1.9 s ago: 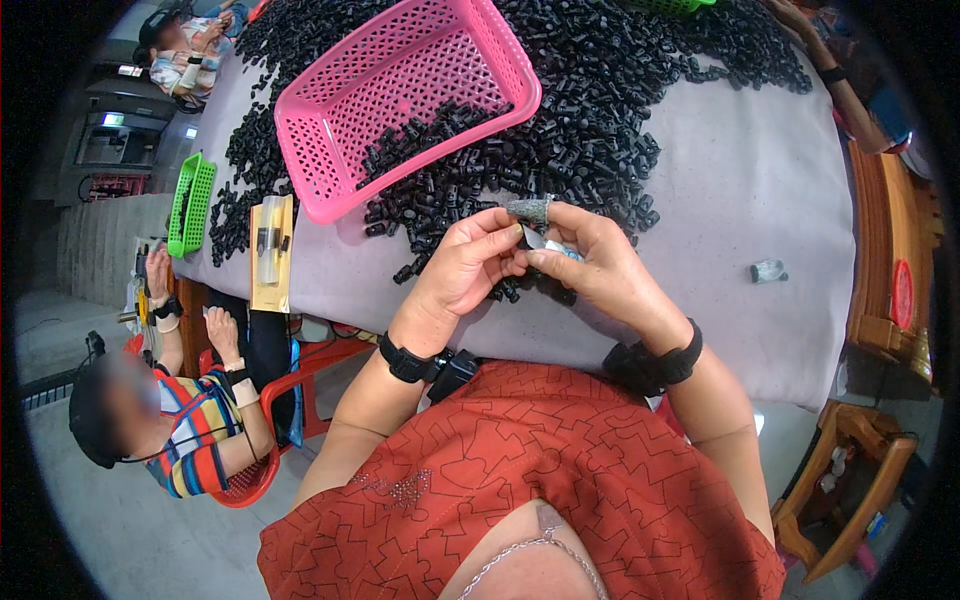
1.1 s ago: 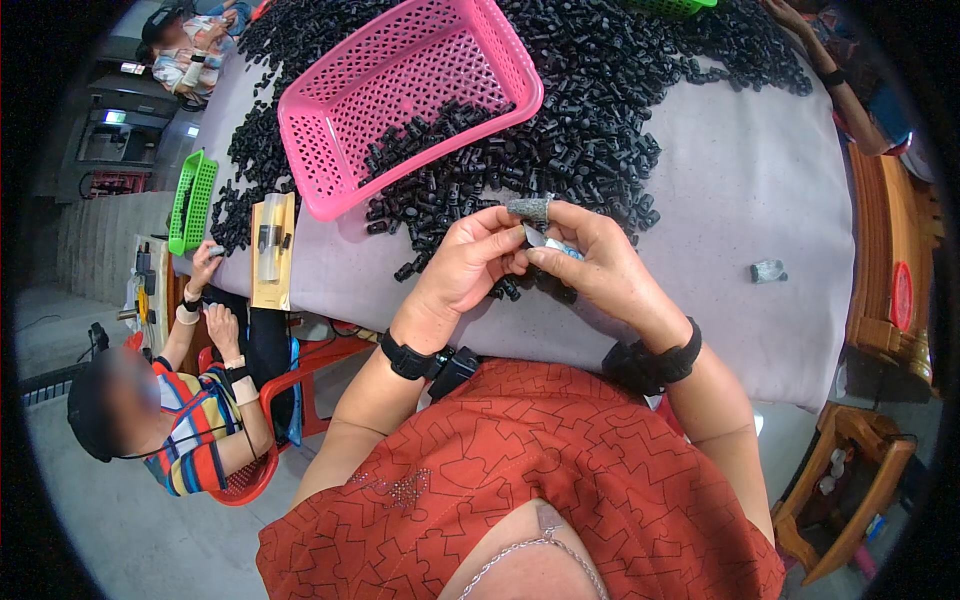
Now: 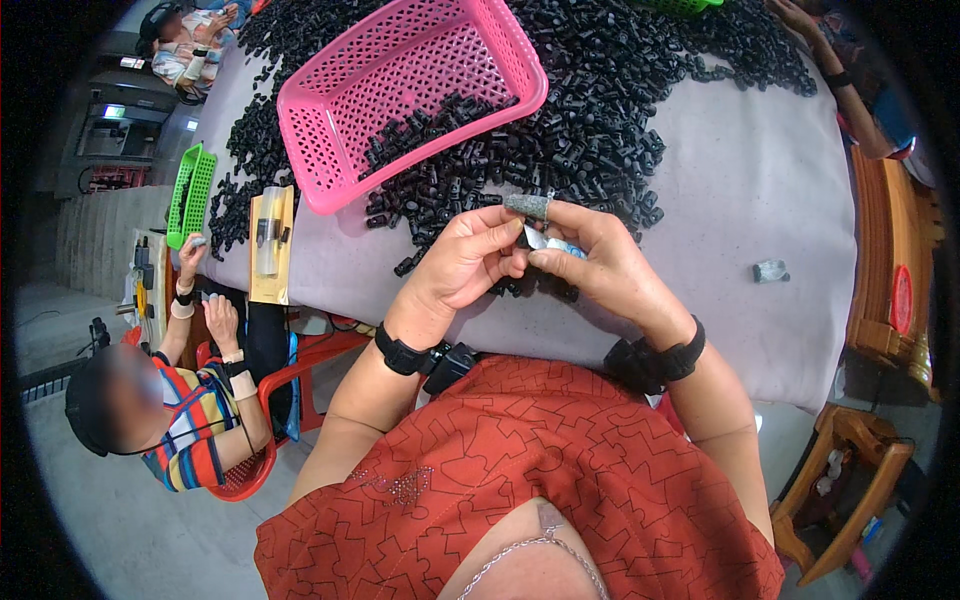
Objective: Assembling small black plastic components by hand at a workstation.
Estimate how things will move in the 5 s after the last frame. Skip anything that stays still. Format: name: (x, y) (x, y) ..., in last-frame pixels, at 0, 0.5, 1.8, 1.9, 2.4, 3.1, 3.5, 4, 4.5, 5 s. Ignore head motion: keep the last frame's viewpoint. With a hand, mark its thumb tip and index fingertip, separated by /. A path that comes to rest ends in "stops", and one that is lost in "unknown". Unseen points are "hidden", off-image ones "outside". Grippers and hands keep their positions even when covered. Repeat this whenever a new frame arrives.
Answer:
small trimming knife with blue and white handle: (547, 243) (546, 247) (552, 243) (550, 243) (549, 251) (549, 250) (548, 247) (558, 228) stops
small black plastic component: (523, 234) (522, 234) (521, 229) (522, 228) (522, 231) (522, 235) (514, 224) (512, 225) (512, 222) (491, 176)
left hand: (509, 219)/(531, 218) (507, 216)/(529, 218) (508, 215)/(531, 220) (508, 214)/(528, 217) (507, 217)/(527, 222) (508, 221)/(530, 225) (498, 214)/(520, 217) (494, 219)/(513, 200) (489, 218)/(516, 199) (476, 185)/(489, 157)
right hand: (533, 255)/(520, 214) (535, 257)/(519, 216) (538, 257)/(521, 224) (539, 254)/(524, 226) (537, 263)/(519, 225) (534, 263)/(515, 230) (535, 262)/(516, 217) (548, 239)/(533, 211) stops

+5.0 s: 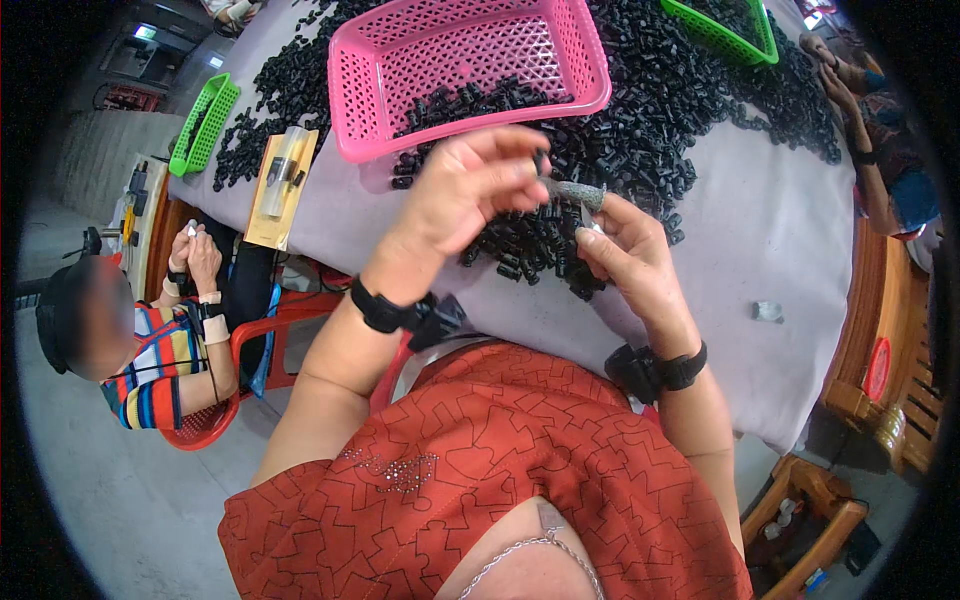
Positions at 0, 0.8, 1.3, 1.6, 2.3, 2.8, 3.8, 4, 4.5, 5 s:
small trimming knife with blue and white handle: (591, 225) (590, 226) (592, 225) (590, 224) (580, 234) (576, 239) (574, 241) (583, 235) (575, 244) (583, 233)
small black plastic component: hidden hidden hidden (565, 223) (547, 205) (554, 223) (553, 227) (558, 229) stops
left hand: (525, 166)/(541, 144) (546, 232)/(558, 210) (553, 233)/(560, 217) (563, 224)/(568, 217) (531, 197)/(553, 182) (545, 207)/(566, 196) (543, 212)/(564, 196) (546, 214)/(566, 198) (543, 213)/(566, 197) (551, 212)/(572, 201)
right hand: (579, 233)/(570, 205) (580, 232)/(567, 209) (581, 230)/(567, 211) (580, 228)/(568, 207) (571, 241)/(564, 200) (565, 248)/(556, 202) (563, 249)/(552, 206) (568, 245)/(559, 221) (562, 255)/(552, 203) (571, 243)/(562, 225)

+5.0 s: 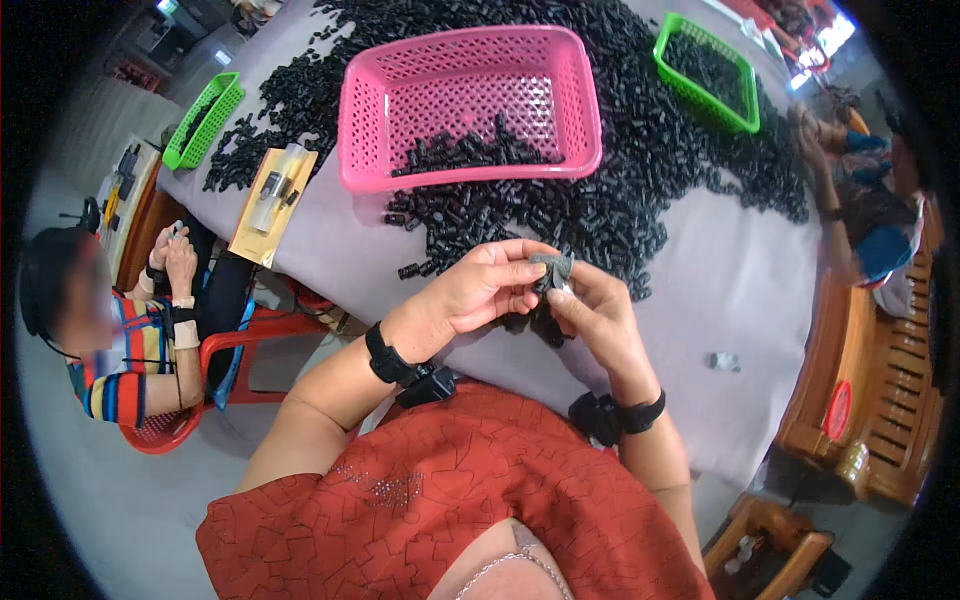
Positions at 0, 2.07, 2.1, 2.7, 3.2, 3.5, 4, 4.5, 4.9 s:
small trimming knife with blue and white handle: (562, 285) (588, 286) (585, 285) (497, 297) (579, 259) (561, 279) (552, 292) stops
small black plastic component: hidden hidden hidden hidden (514, 241) (522, 259) (530, 269) (531, 273) (528, 278)
left hand: (535, 263)/(554, 254) (509, 288)/(512, 264) (502, 279)/(505, 253) (464, 276)/(474, 243) (511, 247)/(523, 220) (514, 254)/(531, 238) (520, 255)/(538, 244) (521, 259)/(537, 247) (519, 268)/(537, 251)
right hand: (551, 293)/(544, 276) (571, 306)/(566, 282) (568, 302)/(564, 277) (483, 313)/(476, 297) (568, 265)/(559, 245) (551, 287)/(543, 257) (543, 295)/(539, 262) (542, 294)/(535, 267) (545, 289)/(533, 271)

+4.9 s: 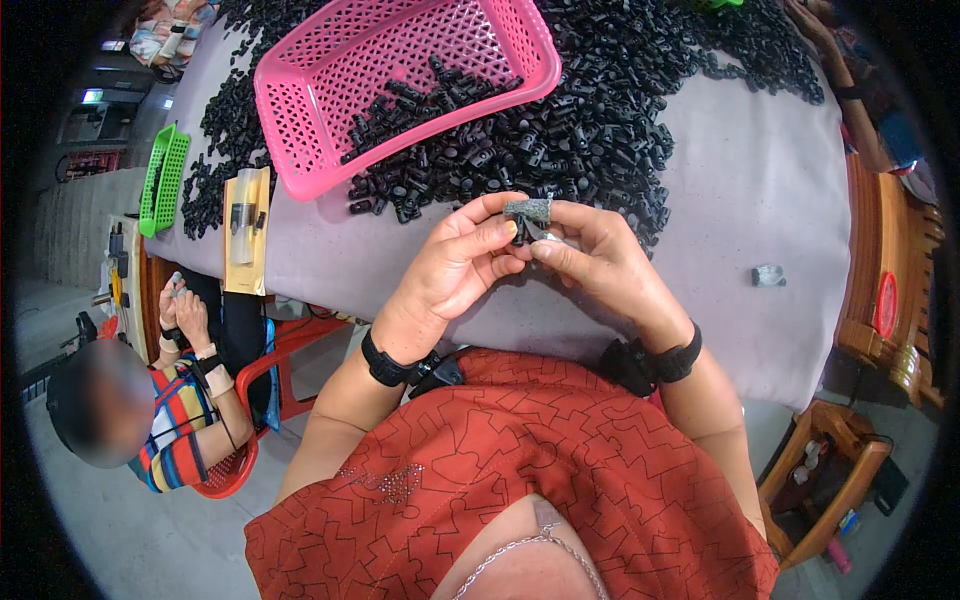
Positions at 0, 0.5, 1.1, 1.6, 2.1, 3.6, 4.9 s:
small black plastic component: (519, 231) (497, 224) (487, 217) (492, 216) (509, 219) (517, 228) hidden
left hand: (503, 224)/(522, 196) (486, 219)/(504, 196) (470, 205)/(498, 191) (471, 209)/(496, 193) (491, 214)/(507, 190) (503, 222)/(523, 195) (367, 126)/(348, 86)
right hand: (537, 244)/(520, 223) (547, 232)/(538, 226) (543, 235)/(537, 234) (542, 239)/(539, 237) (534, 254)/(526, 218) (531, 261)/(519, 227) (542, 251)/(529, 227)

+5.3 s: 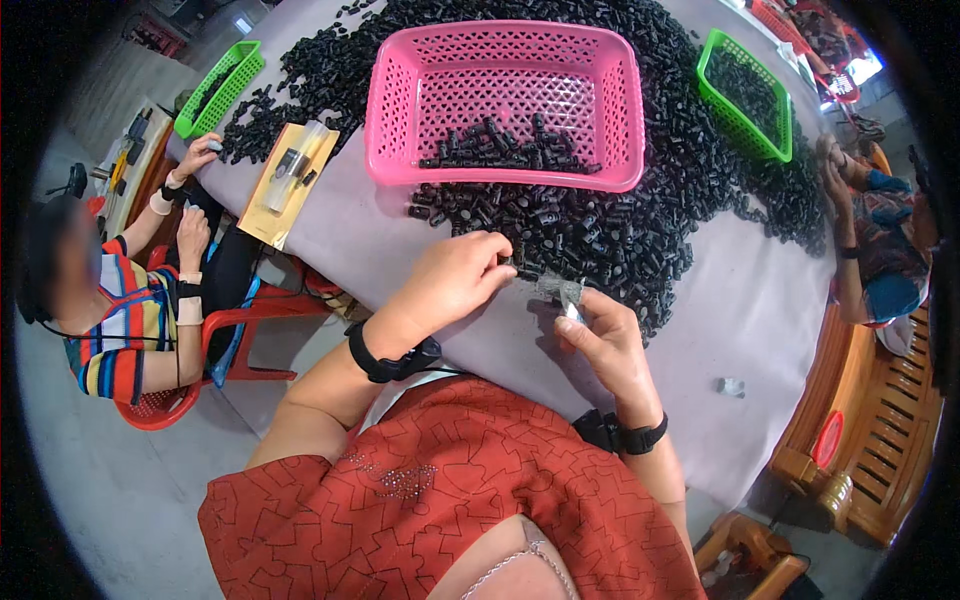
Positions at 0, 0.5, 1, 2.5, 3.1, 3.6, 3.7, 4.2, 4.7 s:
small black plastic component: hidden (519, 270) (539, 274) (545, 285) (543, 294) (527, 261) (528, 261) hidden hidden
left hand: (510, 271)/(507, 253) (512, 276)/(515, 262) (527, 273)/(541, 260) (535, 277)/(558, 265) (537, 282)/(561, 270) (520, 250)/(539, 244) (519, 248)/(537, 244) (489, 148)/(485, 108) (515, 265)/(532, 245)
right hand: (561, 318)/(551, 298) (563, 314)/(552, 300) (565, 314)/(562, 281) (560, 317)/(552, 290) (561, 317)/(555, 292) (572, 304)/(562, 282) (573, 304)/(563, 283) (570, 307)/(570, 313) (570, 307)/(560, 303)

